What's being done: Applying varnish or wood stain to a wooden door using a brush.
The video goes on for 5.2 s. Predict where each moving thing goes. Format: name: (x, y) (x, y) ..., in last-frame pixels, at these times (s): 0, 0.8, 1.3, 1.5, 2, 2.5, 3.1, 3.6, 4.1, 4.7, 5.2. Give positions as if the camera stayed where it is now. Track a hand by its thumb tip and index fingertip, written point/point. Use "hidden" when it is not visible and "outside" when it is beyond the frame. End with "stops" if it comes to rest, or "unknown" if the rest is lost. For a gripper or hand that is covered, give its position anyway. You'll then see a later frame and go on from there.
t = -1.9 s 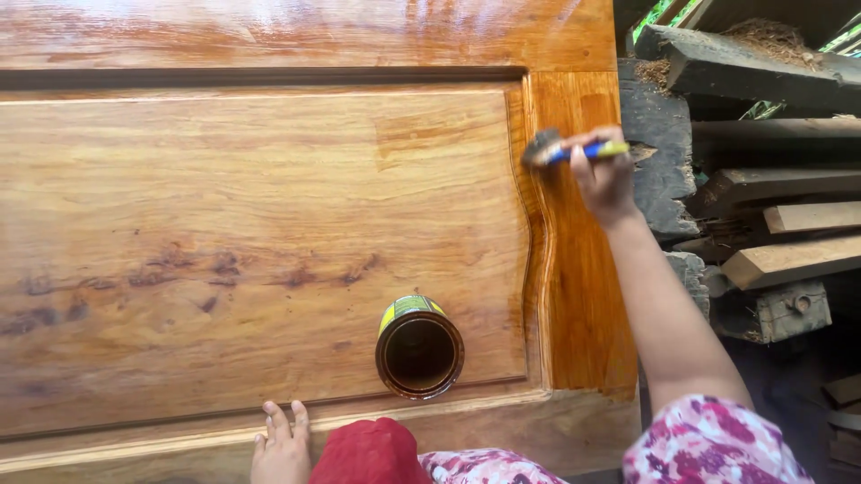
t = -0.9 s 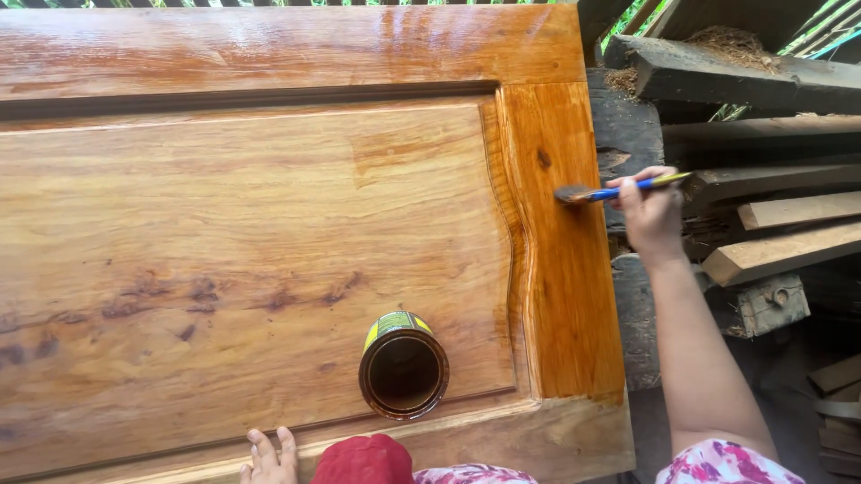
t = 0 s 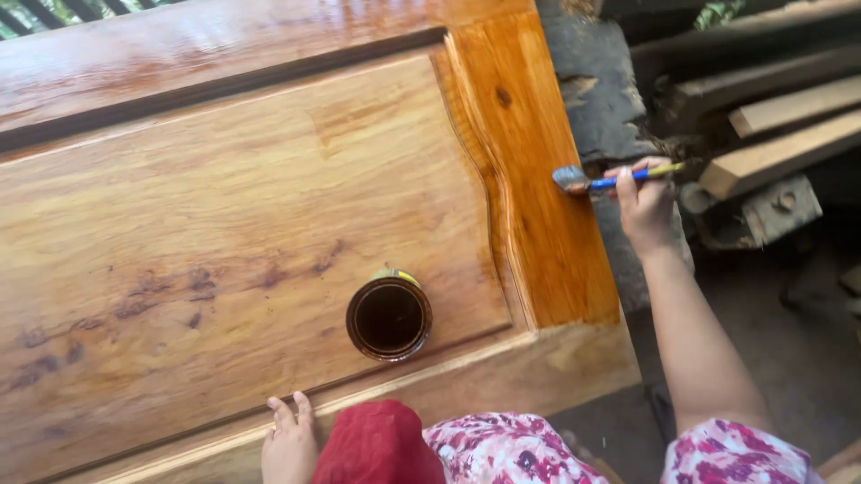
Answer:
blue and yellow paintbrush: (613, 179) (610, 117) (508, 17) (519, 5) (542, 118) (626, 285) (564, 23) (651, 261) (731, 372) (721, 431) (715, 443)
left hand: (302, 428)/(296, 393) (323, 435)/(298, 399) (322, 437)/(304, 408) (323, 436)/(304, 406) (324, 429)/(300, 398) (340, 440)/(299, 395) (326, 440)/(297, 407) (355, 462)/(302, 411) (358, 472)/(321, 414) stops
right hand: (623, 169)/(634, 170) (617, 107)/(626, 106) outside outside (546, 110)/(557, 110) (633, 273)/(640, 269) (576, 10)/(585, 13) (660, 257)/(672, 256) (742, 367)/(751, 369) (732, 421)/(743, 424) (729, 436)/(730, 438)

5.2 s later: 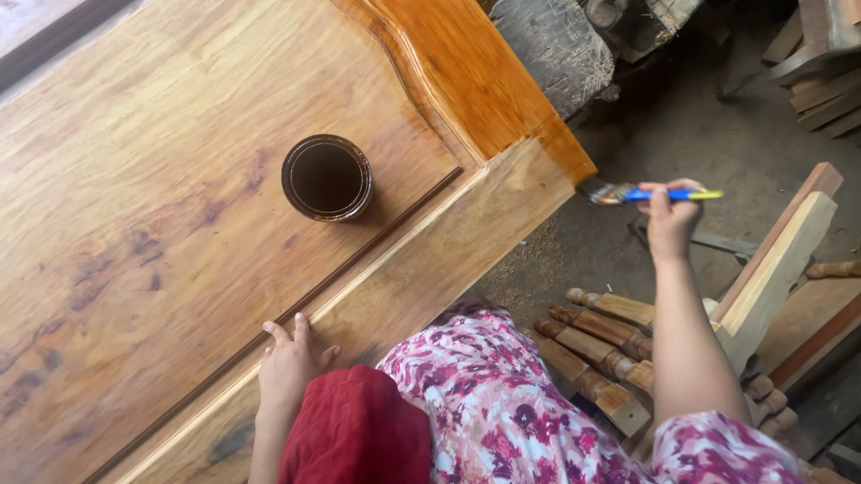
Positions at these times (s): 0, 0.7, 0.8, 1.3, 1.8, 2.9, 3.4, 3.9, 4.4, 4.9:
blue and yellow paintbrush: (648, 195) (631, 216) (619, 193) (626, 223) (594, 220) (549, 156) (595, 187) (604, 224) (571, 200) (577, 198)
right hand: (656, 182)/(658, 184) (639, 204)/(647, 202) (628, 187)/(637, 184) (637, 216)/(646, 215) (604, 214)/(611, 212) (563, 142)/(573, 144) (602, 181)/(609, 184) (621, 219)/(627, 220) (562, 219)/(564, 213) (582, 191)/(587, 184)

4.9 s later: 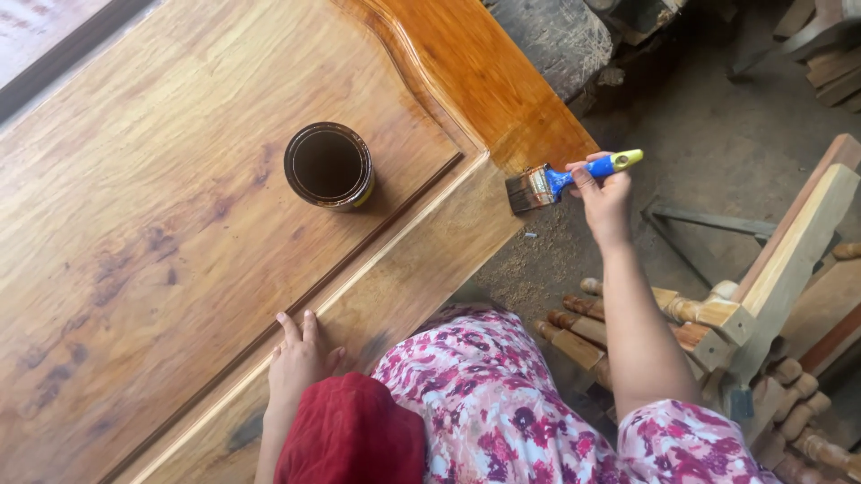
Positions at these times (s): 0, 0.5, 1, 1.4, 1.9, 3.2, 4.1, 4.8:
blue and yellow paintbrush: (572, 176) (570, 150) (531, 128) (532, 139) (477, 28) (568, 78) (475, 24) (489, 20)
left hand: (344, 349)/(304, 307) (362, 361)/(301, 312) (362, 364)/(305, 315) (363, 362)/(307, 315) (361, 371)/(306, 321) (359, 364)/(305, 313) (360, 365)/(306, 315) (354, 339)/(294, 316)
right hand: (576, 169)/(582, 161) (572, 140)/(581, 133) (526, 132)/(530, 130) (526, 134)/(531, 131) (469, 13)/(484, 16) (557, 69)/(572, 69) (466, 9)/(470, 4) (485, 14)/(496, 18)

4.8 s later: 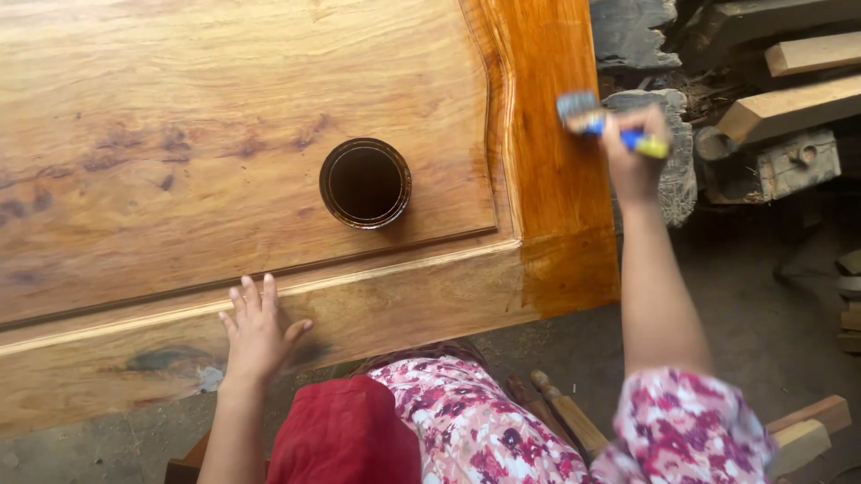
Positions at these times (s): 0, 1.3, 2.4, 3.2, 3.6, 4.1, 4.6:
blue and yellow paintbrush: (611, 128) (524, 45) (506, 29) (480, 44) (483, 110) (480, 2) (505, 79)
left hand: (311, 326)/(268, 273) (331, 230)/(286, 192) (328, 229)/(285, 192) (326, 230)/(285, 191) (324, 227)/(283, 190) stops
right hand: (610, 120)/(618, 131) (517, 38)/(519, 38) (505, 11)/(505, 7) (481, 25)/(475, 33) (471, 97)/(475, 91) outside/(475, 1) (497, 62)/(496, 66)

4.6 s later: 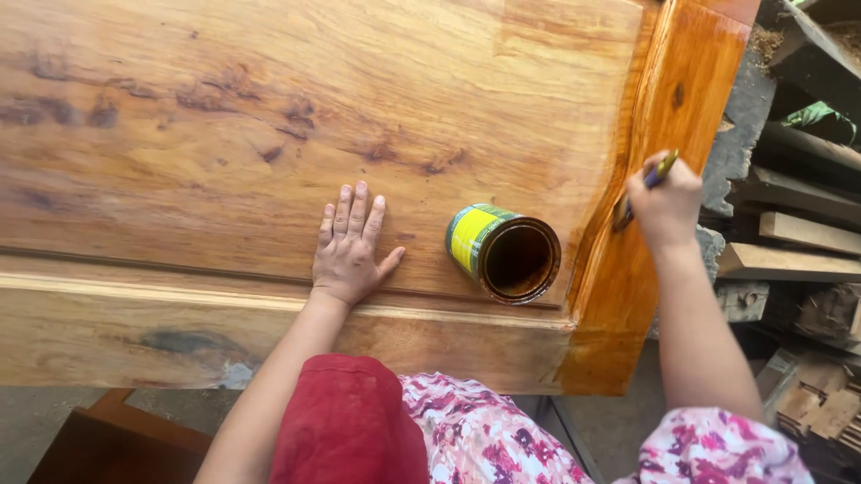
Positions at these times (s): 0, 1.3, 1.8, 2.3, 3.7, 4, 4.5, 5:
blue and yellow paintbrush: (643, 188) (613, 310) (637, 262) (627, 328) (631, 336) (622, 324) (610, 333) (614, 316)
left hand: (399, 250)/(377, 196) (412, 250)/(390, 197) (414, 252)/(393, 199) stops
right hand: (642, 169)/(641, 173) (605, 297)/(609, 296) (639, 256)/(640, 260) (622, 310)/(627, 310) (640, 316)/(645, 320) (625, 307)/(631, 312) (617, 325)/(621, 334) (614, 305)/(619, 313)

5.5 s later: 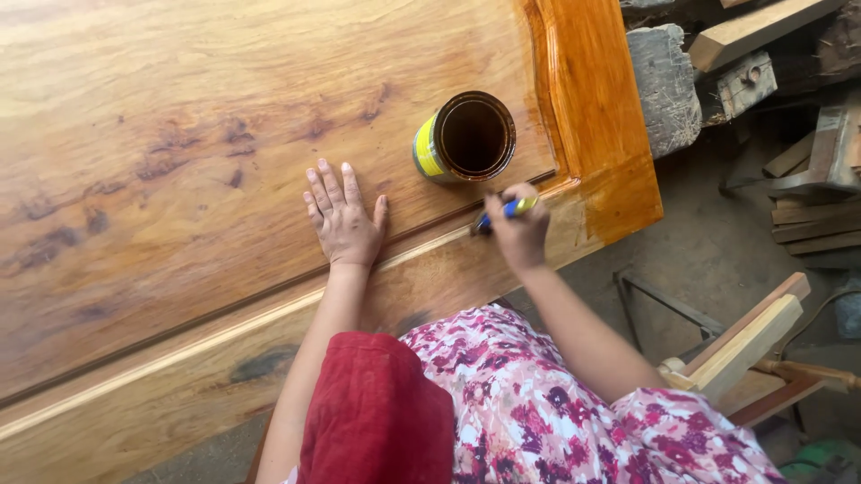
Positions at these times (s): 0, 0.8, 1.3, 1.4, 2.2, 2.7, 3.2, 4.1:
blue and yellow paintbrush: (500, 214) (531, 222) (601, 151) (624, 144) (611, 57) outside outside (609, 162)
left hand: (384, 198)/(343, 164) (382, 193)/(346, 159) (372, 201)/(346, 166) (366, 201)/(337, 167) (354, 193)/(323, 159) (360, 197)/(328, 165) (359, 203)/(326, 169) (357, 194)/(324, 160)
right hand: (494, 191)/(505, 203) (532, 206)/(536, 220) (600, 131)/(611, 141) (618, 127)/(630, 136) (591, 60)/(603, 50) outside outside (602, 158)/(609, 155)

